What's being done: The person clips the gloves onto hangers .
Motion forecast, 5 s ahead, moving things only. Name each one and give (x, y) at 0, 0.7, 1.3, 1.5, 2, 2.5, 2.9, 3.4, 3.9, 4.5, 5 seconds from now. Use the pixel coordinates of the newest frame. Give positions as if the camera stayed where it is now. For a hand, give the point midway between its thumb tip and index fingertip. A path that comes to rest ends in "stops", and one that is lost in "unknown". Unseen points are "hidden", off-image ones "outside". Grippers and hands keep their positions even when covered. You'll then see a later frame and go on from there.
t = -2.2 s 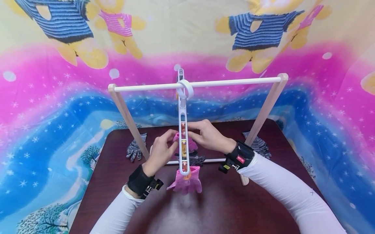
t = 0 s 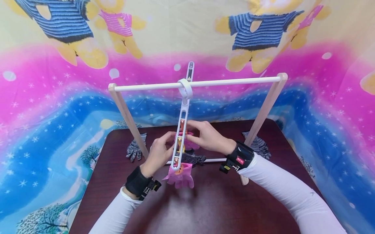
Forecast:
left hand: (181, 139) (176, 138) (168, 139) (165, 140) (158, 144) (152, 149) (148, 154) (147, 161) (149, 169) (158, 176) (170, 183)
right hand: (183, 133) (189, 130) (198, 130) (200, 132) (204, 137) (210, 144) (212, 149) (213, 158) (216, 163) (218, 165) (222, 169)

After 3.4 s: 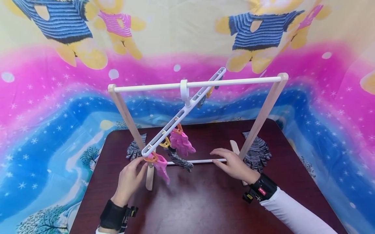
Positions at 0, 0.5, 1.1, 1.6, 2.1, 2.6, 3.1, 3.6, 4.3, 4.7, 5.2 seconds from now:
left hand: (147, 162) (149, 170) (159, 177) (170, 184) (182, 188) (192, 188) (197, 187) (203, 186) (208, 186) (208, 185) (211, 184)
right hand: (214, 158) (217, 163) (219, 165) (222, 169) (225, 170) (232, 170) (243, 167) (256, 161) (261, 151) stops

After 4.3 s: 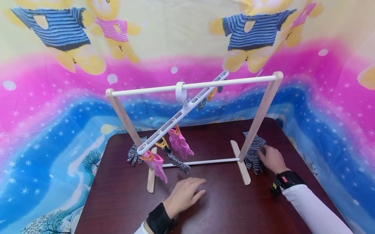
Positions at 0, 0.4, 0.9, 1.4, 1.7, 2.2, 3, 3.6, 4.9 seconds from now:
grey striped knit glove: (254, 154) (254, 154) (253, 155) (252, 155) (253, 156) (254, 156) (257, 154) (260, 155) (246, 163)
left hand: (208, 187) (208, 185) (211, 184) (214, 189) (215, 190) (215, 190) (208, 187) (201, 185) (186, 189)
right hand: (261, 151) (261, 149) (261, 149) (259, 149) (260, 149) (263, 146) (266, 145) (272, 149) (257, 159)

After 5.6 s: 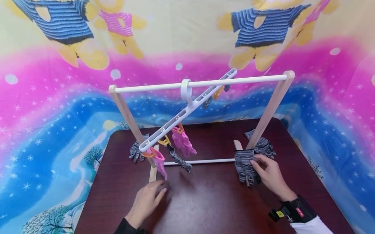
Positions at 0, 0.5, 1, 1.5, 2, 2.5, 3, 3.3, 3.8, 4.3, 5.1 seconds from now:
grey striped knit glove: (246, 166) (244, 165) (236, 158) (231, 154) (230, 154) (229, 154) (229, 150) (228, 147) (227, 140) (224, 137) (226, 137)
left hand: (167, 187) (148, 175) (143, 159) (141, 152) (146, 152) (158, 158) (165, 157) (167, 147) (174, 117) (182, 101) (194, 98)
right hand: (254, 161) (252, 160) (243, 155) (237, 150) (236, 150) (235, 148) (235, 145) (234, 142) (233, 135) (231, 132) (233, 132)

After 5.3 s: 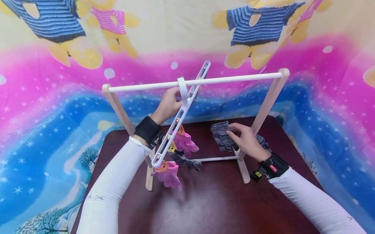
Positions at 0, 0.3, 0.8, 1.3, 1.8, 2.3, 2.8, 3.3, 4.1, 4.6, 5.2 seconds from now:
grey striped knit glove: (222, 135) (222, 135) (222, 134) (221, 134) (215, 130) (211, 127) (205, 122) (204, 120) (200, 122) stops
right hand: (229, 130) (229, 130) (228, 130) (227, 130) (222, 125) (217, 122) (212, 117) (209, 115) (206, 116) (205, 116) (202, 116)

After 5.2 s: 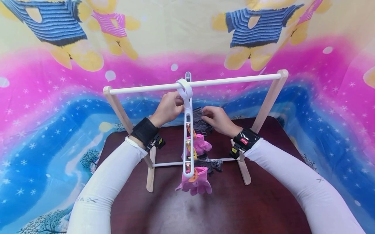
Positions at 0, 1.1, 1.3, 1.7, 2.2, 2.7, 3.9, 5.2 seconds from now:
grey striped knit glove: (199, 121) (198, 119) (199, 119) (198, 120) (197, 121) (197, 120) (192, 118) (191, 118)
left hand: (190, 101) (189, 101) (189, 101) (189, 102) (188, 102) (189, 101) (183, 100) (166, 116)
right hand: (202, 117) (199, 115) (199, 115) (199, 116) (199, 117) (198, 116) (197, 117) (210, 125)

